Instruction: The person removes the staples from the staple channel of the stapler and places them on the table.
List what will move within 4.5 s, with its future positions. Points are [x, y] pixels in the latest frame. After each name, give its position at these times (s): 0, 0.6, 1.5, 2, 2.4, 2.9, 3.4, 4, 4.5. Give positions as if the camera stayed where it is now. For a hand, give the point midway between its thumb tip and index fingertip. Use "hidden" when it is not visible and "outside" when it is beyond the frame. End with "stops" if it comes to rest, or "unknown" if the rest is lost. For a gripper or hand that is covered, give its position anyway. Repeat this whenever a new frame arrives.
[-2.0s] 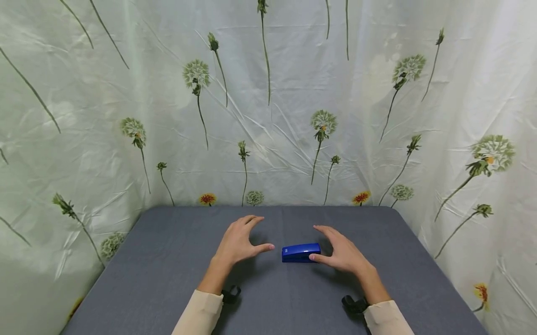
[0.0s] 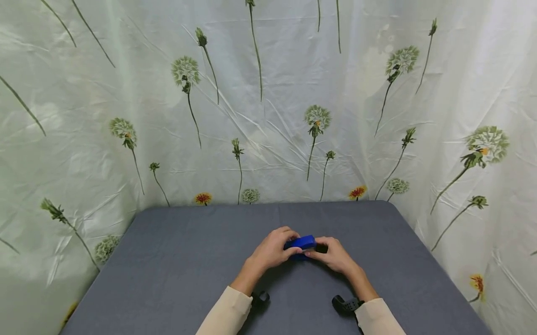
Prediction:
blue stapler: [303, 247] [293, 250] [287, 253] [286, 254] [288, 255] [291, 255] [294, 256] [298, 255] [299, 256]
left hand: [299, 246] [284, 242] [260, 250] [264, 251] [283, 253] [287, 254] [289, 254] [298, 249] [298, 252]

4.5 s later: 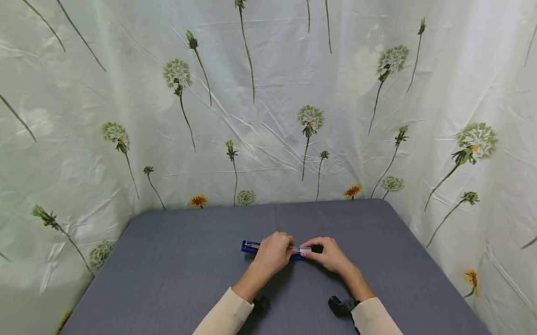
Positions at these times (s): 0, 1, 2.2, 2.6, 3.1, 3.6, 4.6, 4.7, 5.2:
blue stapler: [294, 256] [285, 255] stops
silver strip of staples: [294, 248] [278, 241] [237, 238] [232, 246] [230, 251] [227, 256] stops
left hand: [294, 252] [275, 244] [232, 242] [227, 250] [225, 255] [221, 260] [221, 258] [221, 257] [245, 238]

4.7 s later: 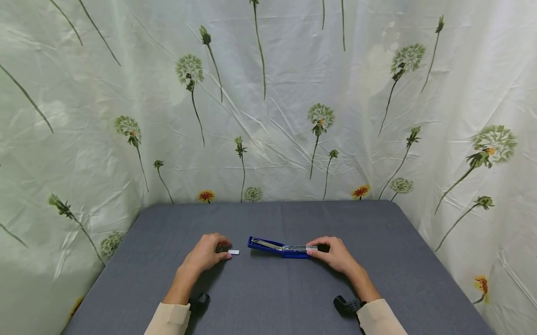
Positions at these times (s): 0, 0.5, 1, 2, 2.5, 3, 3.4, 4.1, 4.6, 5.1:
left hand: [228, 253] [252, 235] [285, 243] [301, 252] [304, 252] [304, 253] [306, 251] [313, 249] [311, 250] [306, 246]

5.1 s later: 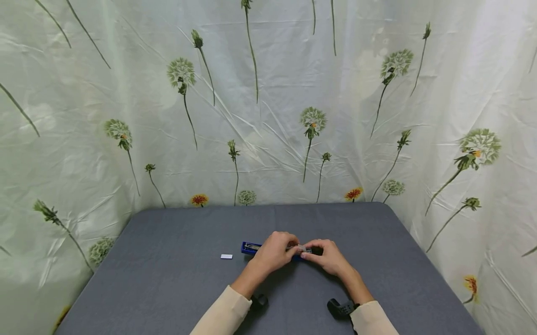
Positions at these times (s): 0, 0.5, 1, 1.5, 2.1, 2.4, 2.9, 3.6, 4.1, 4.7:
silver strip of staples: [301, 248] [296, 245] [284, 240] [266, 236] [247, 235] [235, 235] [224, 241] [214, 249] [212, 252] [210, 256]
left hand: [299, 249] [293, 247] [280, 242] [261, 238] [241, 237] [229, 239] [217, 243] [207, 250] [204, 254] [203, 257]

